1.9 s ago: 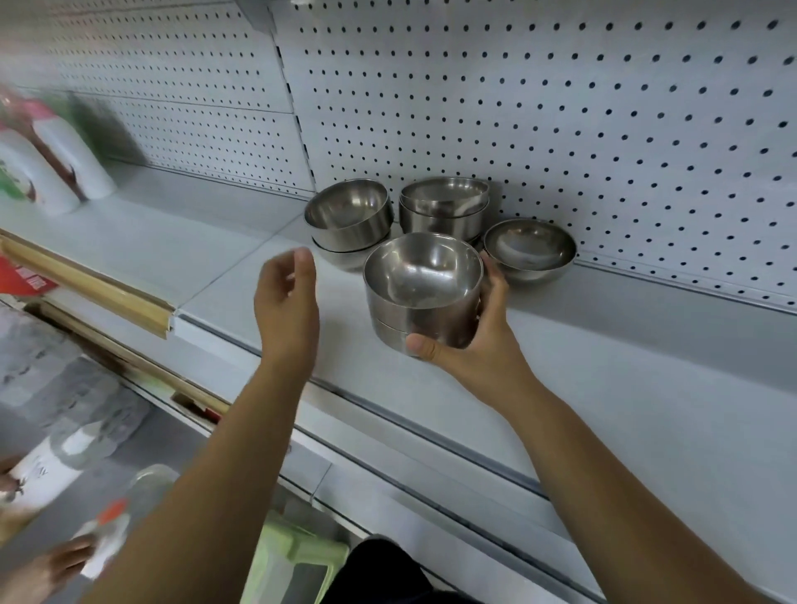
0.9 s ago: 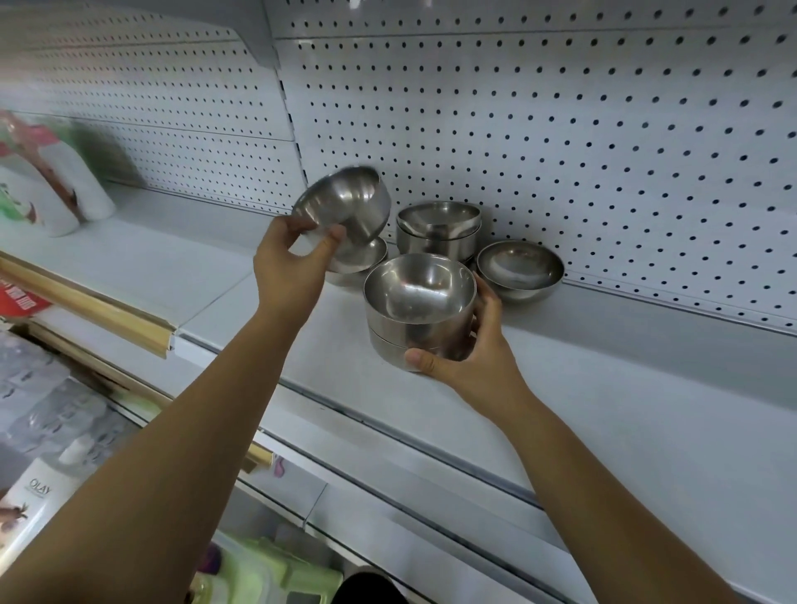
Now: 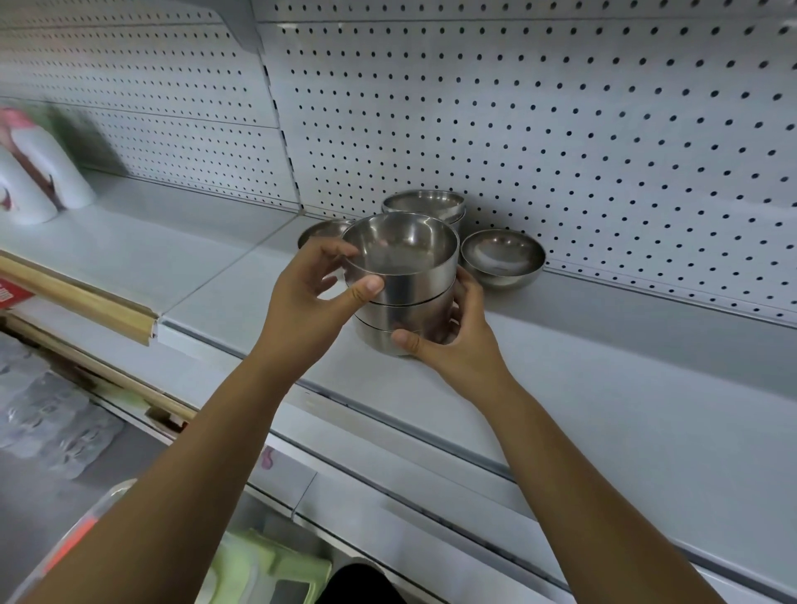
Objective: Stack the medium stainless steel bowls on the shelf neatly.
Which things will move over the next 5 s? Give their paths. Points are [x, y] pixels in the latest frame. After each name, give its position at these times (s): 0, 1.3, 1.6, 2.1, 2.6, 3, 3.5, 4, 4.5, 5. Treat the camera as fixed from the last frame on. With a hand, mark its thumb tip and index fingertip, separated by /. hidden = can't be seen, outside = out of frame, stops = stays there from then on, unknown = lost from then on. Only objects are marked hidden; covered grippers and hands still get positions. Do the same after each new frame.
stack of two medium steel bowls: [403, 323] [535, 348] [555, 341] [555, 339] [549, 337] [547, 334] [546, 333] stops
medium steel bowl: [401, 257] [547, 278] [574, 274] stops
medium steel bowl: [453, 220] [453, 220] [453, 220] [453, 220] [453, 220] [453, 220] [453, 220] [453, 220] [419, 217] [424, 205]
small steel bowl: [425, 203] [425, 203] [425, 203] [439, 203] [441, 204] [444, 200] [403, 306] stops
left hand: [377, 282]/[358, 258] [482, 294]/[488, 290] [432, 232]/[401, 208] [426, 212]/[408, 214] [440, 204]/[426, 215] [442, 221]/[436, 220] [414, 336]/[407, 331] [413, 237]/[409, 223] [418, 237]/[403, 224] [416, 227]/[405, 225]
right hand: [393, 338]/[445, 264] [510, 357]/[597, 288] [525, 351]/[617, 291] [523, 352]/[618, 290] [522, 350]/[615, 291] [517, 347]/[611, 293] [520, 343]/[612, 298] stops

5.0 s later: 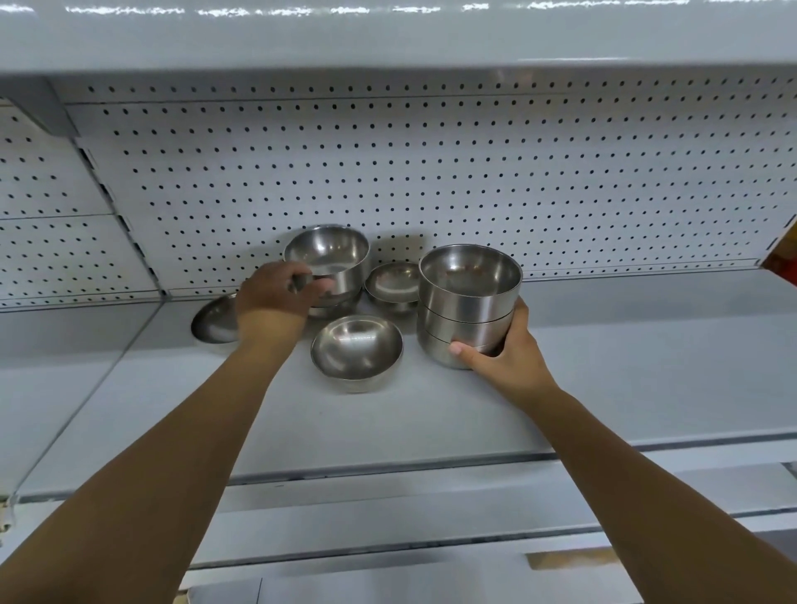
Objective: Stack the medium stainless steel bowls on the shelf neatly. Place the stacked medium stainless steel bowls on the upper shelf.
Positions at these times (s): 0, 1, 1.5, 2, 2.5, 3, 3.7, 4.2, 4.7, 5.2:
stack of two medium steel bowls: [463, 334] [464, 337] [462, 337] [510, 351] outside outside outside outside outside outside
medium steel bowl: [470, 281] [470, 305] [471, 306] [523, 319] outside outside outside outside outside outside
medium steel bowl: [327, 259] [474, 254] [469, 254] [521, 259] outside outside outside outside outside outside
left hand: [328, 280]/[315, 282] [452, 271]/[443, 249] [469, 285]/[432, 223] [525, 293]/[478, 222] outside outside outside outside outside outside
right hand: [451, 348]/[495, 291] [450, 347]/[495, 291] [448, 347]/[497, 290] [489, 363]/[545, 299] outside outside outside outside outside outside

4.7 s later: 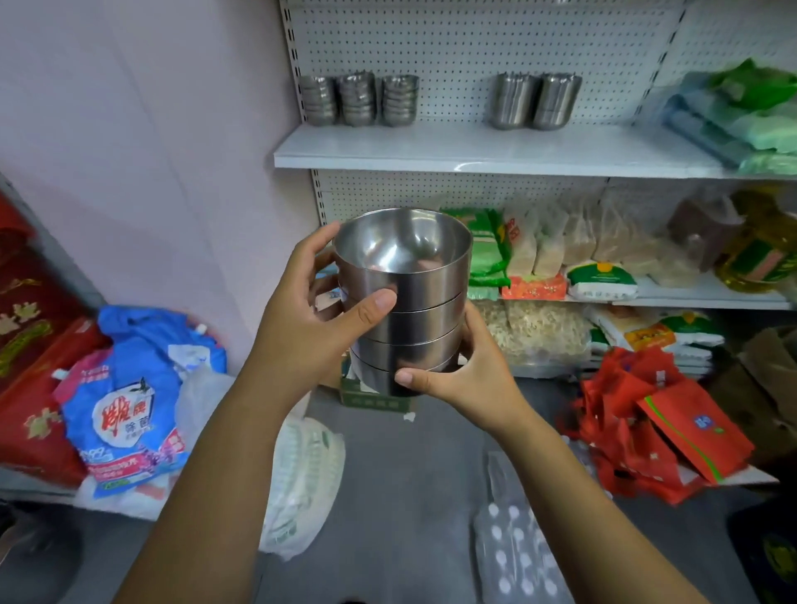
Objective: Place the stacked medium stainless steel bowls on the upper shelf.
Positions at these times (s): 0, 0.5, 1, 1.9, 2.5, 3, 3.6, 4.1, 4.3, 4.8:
stack of two medium steel bowls: [405, 361] [429, 215] [486, 163] [596, 125] [598, 117] [590, 119] [588, 118] [588, 118] [588, 118] hidden
medium steel bowl: [406, 325] [431, 173] [491, 125] [603, 96] [607, 92] [599, 94] [598, 91] [598, 91] hidden hidden
medium steel bowl: [403, 259] [438, 134] [507, 95] [611, 76] [615, 72] [606, 73] [605, 72] [605, 72] hidden hidden
left hand: [387, 291]/[346, 216] [426, 151]/[413, 119] [488, 104]/[492, 85] [587, 94]/[594, 84] [592, 90]/[604, 70] [581, 90]/[595, 65] [571, 93]/[576, 75] [496, 132]/[487, 117] [439, 158]/[422, 148] [307, 289]/[267, 287]
right hand: [399, 373]/[433, 292] [419, 221]/[458, 186] [476, 165]/[517, 142] [582, 122]/[620, 101] [583, 119]/[617, 109] [579, 116]/[609, 107] [586, 124]/[604, 115] [519, 134]/[526, 120] [470, 151]/[469, 136] [332, 249]/[315, 237]

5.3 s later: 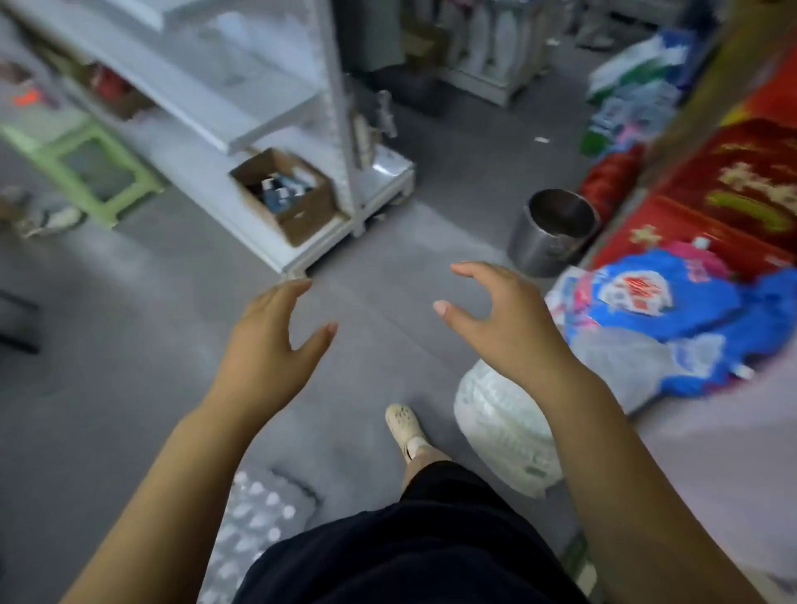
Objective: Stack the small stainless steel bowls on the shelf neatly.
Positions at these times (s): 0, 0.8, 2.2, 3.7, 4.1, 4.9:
left hand: [333, 321]/[310, 278] [164, 177]/[125, 161] outside outside outside outside
right hand: [440, 303]/[451, 265] [220, 149]/[215, 120] outside outside outside outside

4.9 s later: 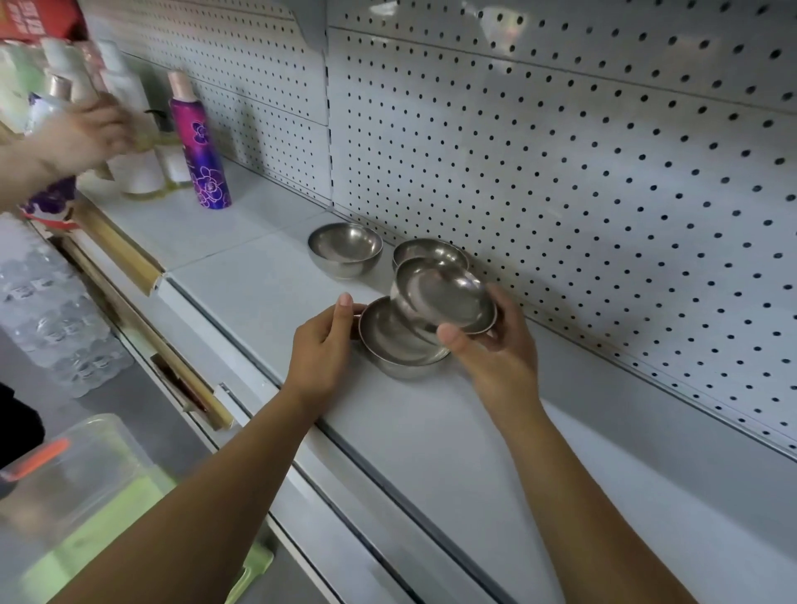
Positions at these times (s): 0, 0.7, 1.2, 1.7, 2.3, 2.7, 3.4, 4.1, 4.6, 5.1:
small steel bowl: [398, 340] [409, 361] [495, 336] [513, 346] [510, 349] [514, 354] [511, 353] [491, 350] stops
small steel bowl: [442, 299] [413, 324] [500, 306] [520, 316] [518, 316] [519, 330] [515, 340] [496, 339] stops
small steel bowl: [428, 254] [428, 254] [428, 254] [430, 264] [442, 245] [522, 275] [523, 303] [503, 303] [499, 303] [496, 313]
small steel bowl: [345, 249] [345, 249] [345, 249] [345, 249] [345, 249] [345, 249] [345, 249] [345, 248] [378, 244] [505, 251]
left hand: [342, 295]/[375, 312] [347, 295]/[378, 323] [400, 281]/[389, 269] [439, 285]/[414, 262] [437, 271]/[418, 257] [498, 292]/[487, 273] [492, 314]/[498, 295] [381, 275]/[341, 252] [387, 267]/[370, 260] [480, 272]/[471, 249]
right hand: [434, 336]/[473, 290] [388, 375]/[452, 294] [467, 338]/[532, 287] [488, 349]/[545, 302] [487, 355]/[555, 298] [487, 360]/[554, 300] [486, 357]/[547, 306] [477, 361]/[531, 312] [472, 360]/[525, 307] [469, 357]/[527, 304]

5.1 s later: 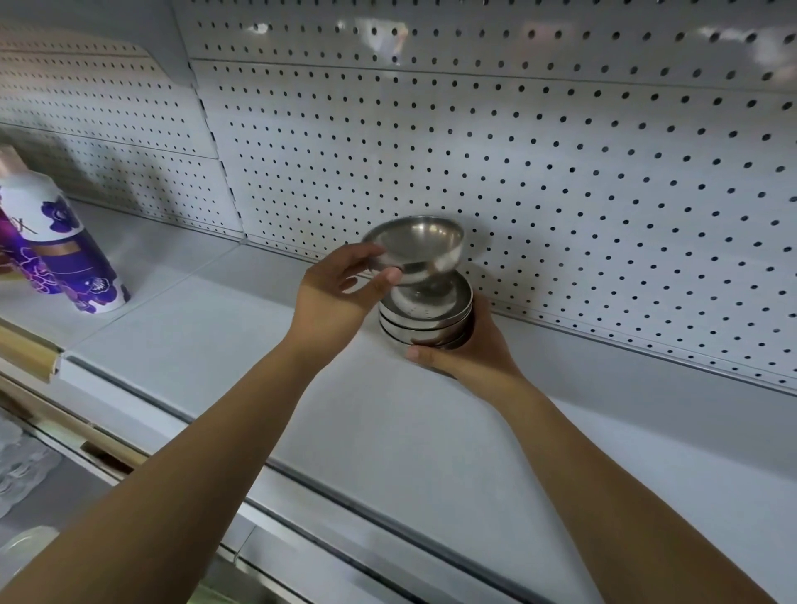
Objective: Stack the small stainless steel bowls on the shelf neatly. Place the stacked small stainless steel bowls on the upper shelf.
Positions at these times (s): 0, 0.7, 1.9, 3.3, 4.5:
small steel bowl: [423, 345] [425, 346] [428, 346] outside hidden
small steel bowl: [425, 333] [425, 334] [428, 335] outside hidden
small steel bowl: [426, 306] [426, 323] [428, 322] outside hidden
small steel bowl: [415, 248] [427, 284] [426, 285] outside hidden
left hand: [395, 273]/[382, 253] [408, 305]/[397, 275] [428, 307]/[392, 245] outside/[715, 593] unknown
right hand: [407, 356]/[449, 292] [406, 358]/[449, 291] [408, 358]/[443, 298] outside unknown

